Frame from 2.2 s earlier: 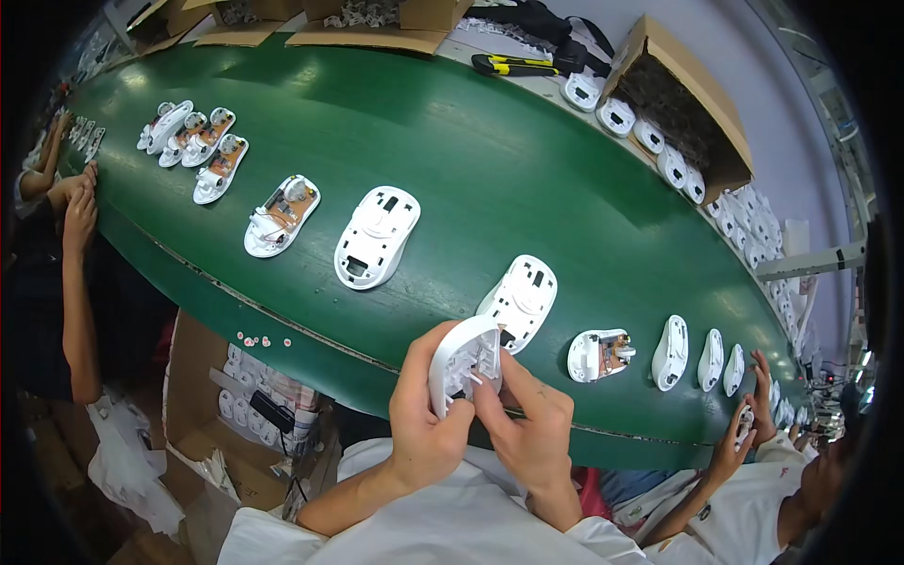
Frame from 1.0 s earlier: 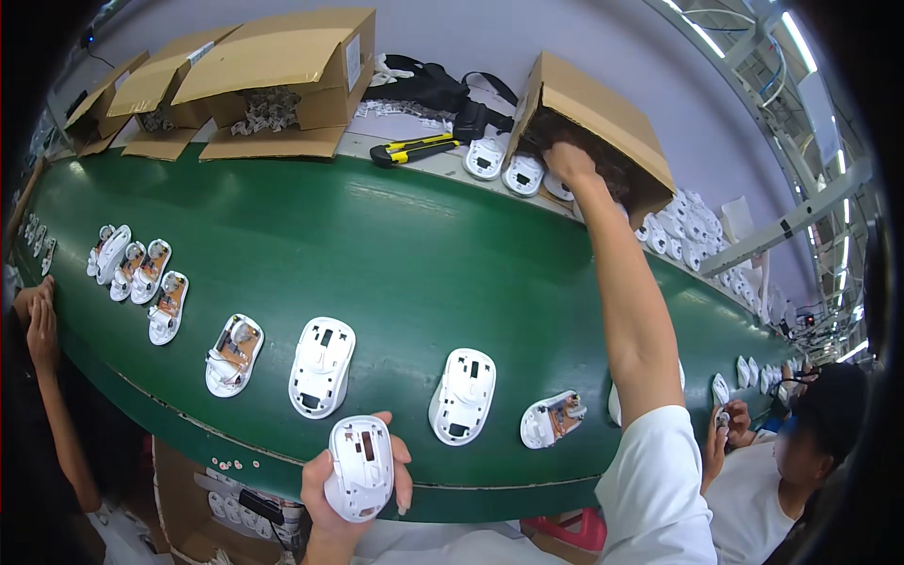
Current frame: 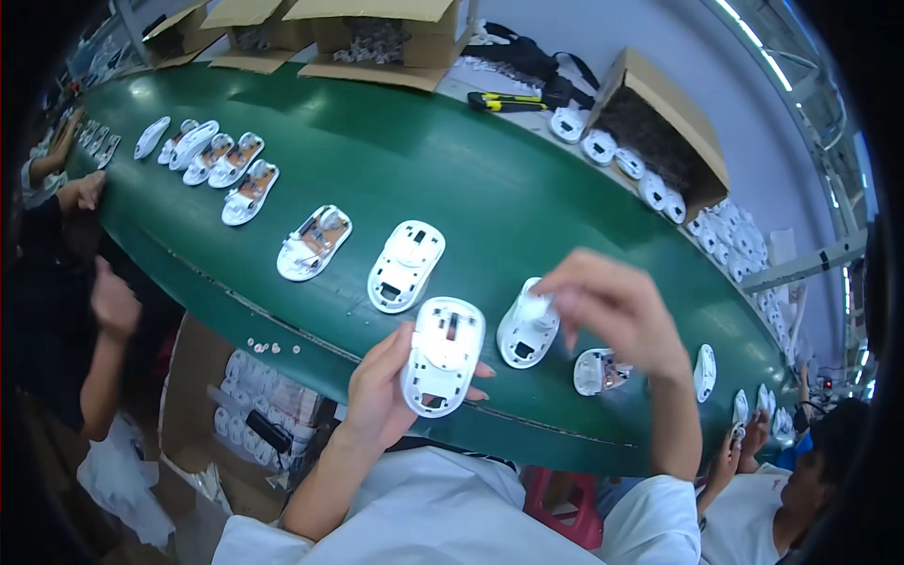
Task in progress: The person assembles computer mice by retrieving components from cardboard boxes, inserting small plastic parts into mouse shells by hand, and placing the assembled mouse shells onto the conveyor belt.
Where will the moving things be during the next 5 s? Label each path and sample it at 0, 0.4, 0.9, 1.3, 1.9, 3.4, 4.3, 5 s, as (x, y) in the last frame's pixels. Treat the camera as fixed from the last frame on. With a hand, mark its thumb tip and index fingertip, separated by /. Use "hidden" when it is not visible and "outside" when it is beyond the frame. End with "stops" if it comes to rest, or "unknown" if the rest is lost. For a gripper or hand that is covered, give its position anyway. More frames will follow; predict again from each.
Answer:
white mouse shell: (442, 356) (461, 372) (454, 366) (454, 368) (441, 367) (432, 356) (377, 261) (359, 287)
small flat plastic insert: (538, 302) (494, 340) (479, 339) (485, 341) (459, 340) hidden hidden hidden
left hand: (399, 326)/(441, 312) (426, 343)/(467, 335) (475, 387)/(461, 330) (477, 393)/(468, 330) (455, 395)/(449, 332) (434, 372)/(430, 313) (354, 332)/(360, 291) (153, 399)/(148, 392)
right hand: (556, 301)/(546, 299) (490, 359)/(493, 332) (494, 343)/(495, 325) (499, 334)/(484, 330) (466, 335)/(452, 340) (451, 311)/(438, 319) (445, 249)/(457, 222) (272, 284)/(235, 243)

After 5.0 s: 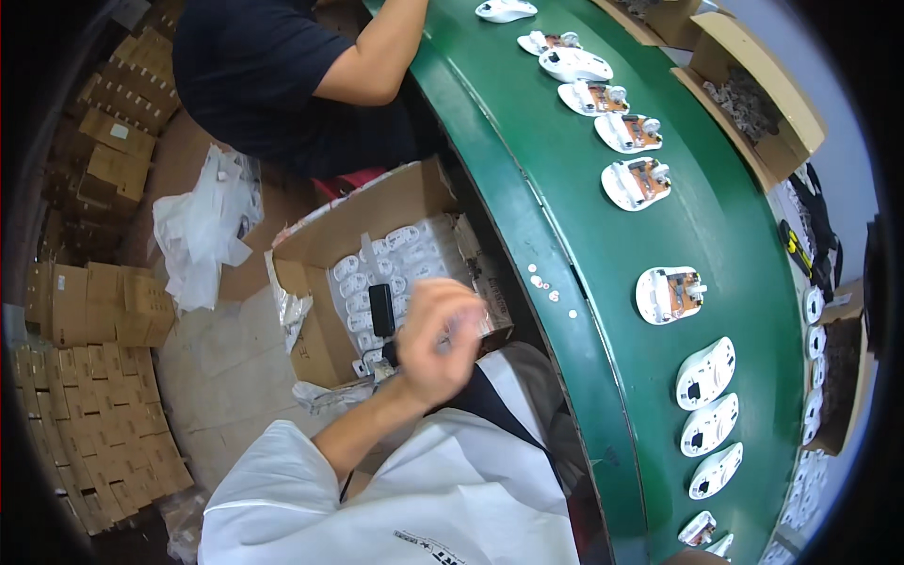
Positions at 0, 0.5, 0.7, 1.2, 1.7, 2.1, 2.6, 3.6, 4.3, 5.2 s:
white mouse shell: hidden hidden hidden hidden hidden hidden hidden (743, 561) (739, 510) outside
left hand: (474, 314)/(481, 306) (367, 297)/(372, 300) (385, 296)/(385, 301) (394, 365)/(402, 357) (627, 409)/(636, 398) (626, 386)/(634, 371) (597, 396)/(599, 373) outside/(767, 529) (737, 520)/(755, 468) outside/(755, 558)

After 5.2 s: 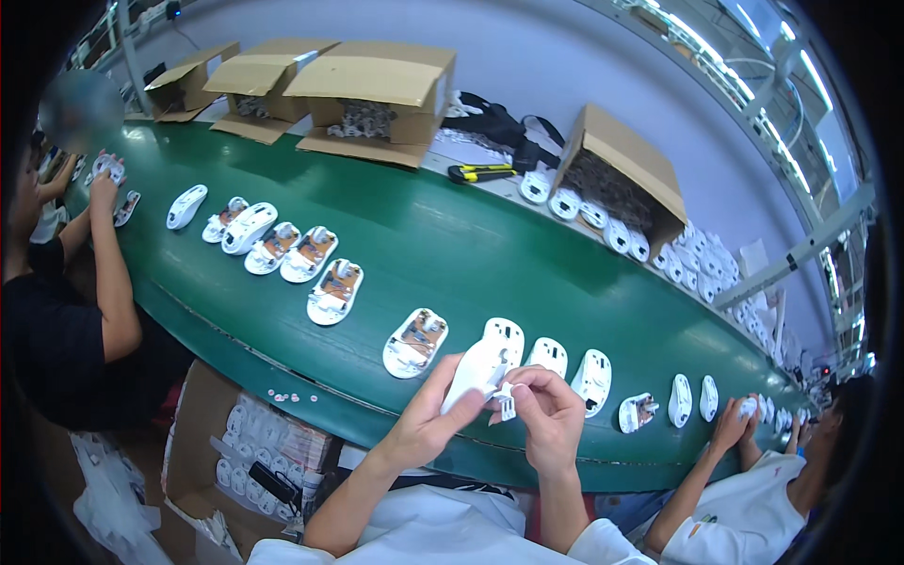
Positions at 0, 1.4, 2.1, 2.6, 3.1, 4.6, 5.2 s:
white mouse shell: (476, 376) (505, 375) (488, 377) (487, 383) (490, 376) (338, 347) (329, 353)
small white plastic button piece: (504, 401) (514, 366) (506, 364) hidden hidden hidden hidden
left hand: (484, 420)/(481, 353) (490, 361)/(499, 348) (481, 372)/(485, 350) (478, 380)/(488, 355) (475, 372)/(485, 350) (354, 369)/(348, 335) (315, 344)/(331, 322)
right hand: (511, 392)/(510, 386) (516, 372)/(522, 369) (513, 370)/(521, 361) (492, 376)/(498, 359) (489, 368)/(496, 359) (459, 126)/(461, 126) (426, 245)/(423, 233)

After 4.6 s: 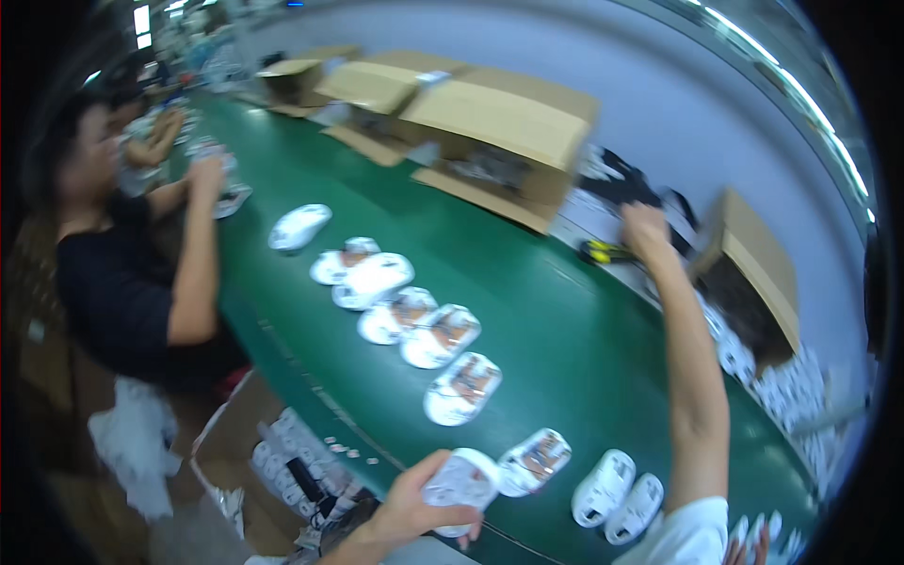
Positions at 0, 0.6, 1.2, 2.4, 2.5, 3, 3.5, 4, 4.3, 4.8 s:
white mouse shell: (460, 489) (449, 496) (512, 511) (527, 494) (522, 494) (511, 490) (504, 485) (501, 476) (503, 480) (495, 477)
small white plastic button piece: hidden (595, 412) (537, 525) (541, 498) (537, 498) hidden hidden hidden hidden hidden
left hand: (473, 519)/(474, 476) (438, 490)/(459, 461) (511, 529)/(516, 482) (535, 503)/(536, 475) (531, 502)/(531, 475) (522, 497)/(521, 469) (514, 490)/(516, 467) (506, 483)/(510, 459) (495, 491)/(508, 453) (487, 497)/(498, 454)
right hand: (627, 221)/(628, 221) (596, 422)/(597, 406) (536, 532)/(540, 519) (538, 509)/(545, 511) (535, 508)/(542, 510) (534, 494)/(529, 485) (522, 495)/(515, 483) (511, 501)/(519, 480) (507, 497)/(521, 477) (503, 497)/(517, 475)

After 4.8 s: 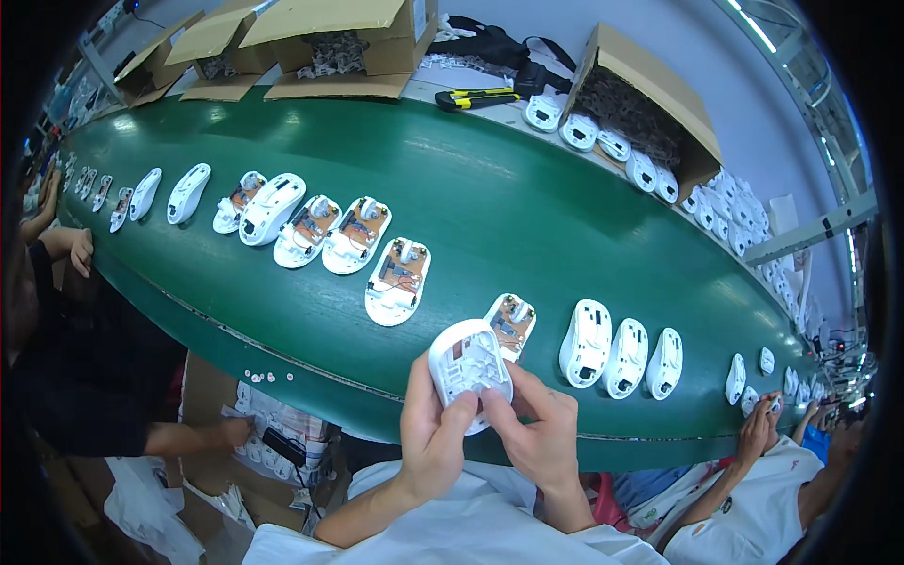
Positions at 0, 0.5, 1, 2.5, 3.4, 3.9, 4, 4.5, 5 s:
white mouse shell: (470, 373) (477, 373) (419, 355) (431, 399) (420, 404) (411, 392) (412, 389) (402, 386) (394, 386)
small flat plastic insert: hidden hidden hidden (430, 382) (403, 387) (395, 378) (392, 374) hidden hidden
left hand: (471, 402)/(462, 343) (479, 383)/(471, 327) (437, 334)/(442, 298) (357, 382)/(428, 364) (393, 434)/(415, 378) (408, 431)/(397, 374) (406, 428)/(395, 374) (394, 416)/(384, 371) (389, 412)/(377, 365)
right hand: (490, 395)/(495, 362) (516, 380)/(513, 357) (578, 274)/(573, 261) (449, 372)/(443, 372) (416, 381)/(412, 368) (398, 364)/(393, 366) (393, 361)/(391, 365) (371, 362)/(368, 363) (372, 349)/(360, 359)

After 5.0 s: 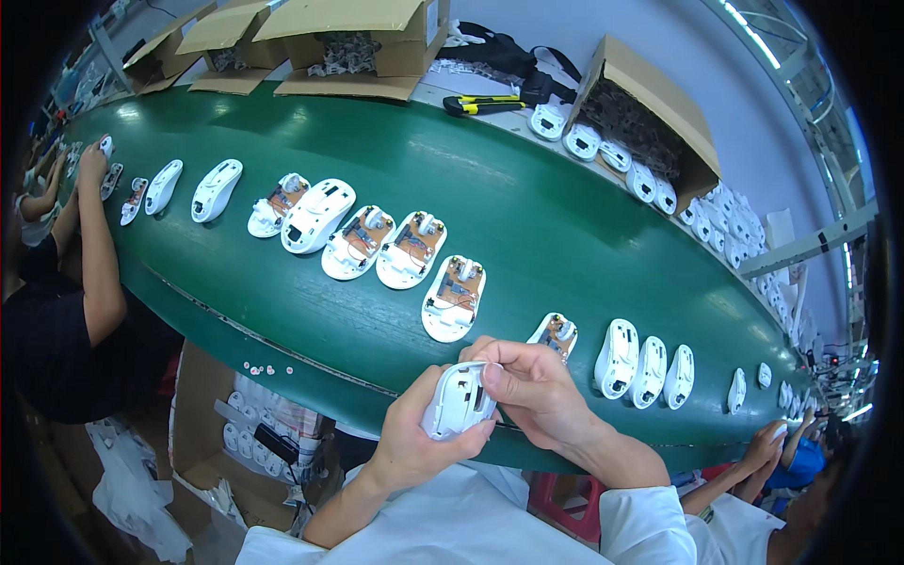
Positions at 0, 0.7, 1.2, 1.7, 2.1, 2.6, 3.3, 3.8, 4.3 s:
white mouse shell: (460, 400) (453, 394) (453, 402) (447, 392) (462, 391) (564, 270) (512, 295) stops
left hand: (485, 427)/(475, 385) (471, 427)/(464, 383) (464, 428)/(459, 380) (467, 435)/(467, 370) (482, 431)/(483, 365) (461, 436)/(466, 402) unknown
right hand: (482, 372)/(463, 380) (459, 379)/(447, 377) (456, 382)/(449, 375) (465, 360)/(451, 374) (483, 352)/(466, 367) (598, 235)/(582, 245) (363, 463)/(358, 453) (278, 466)/(249, 442) (437, 452)/(419, 438)

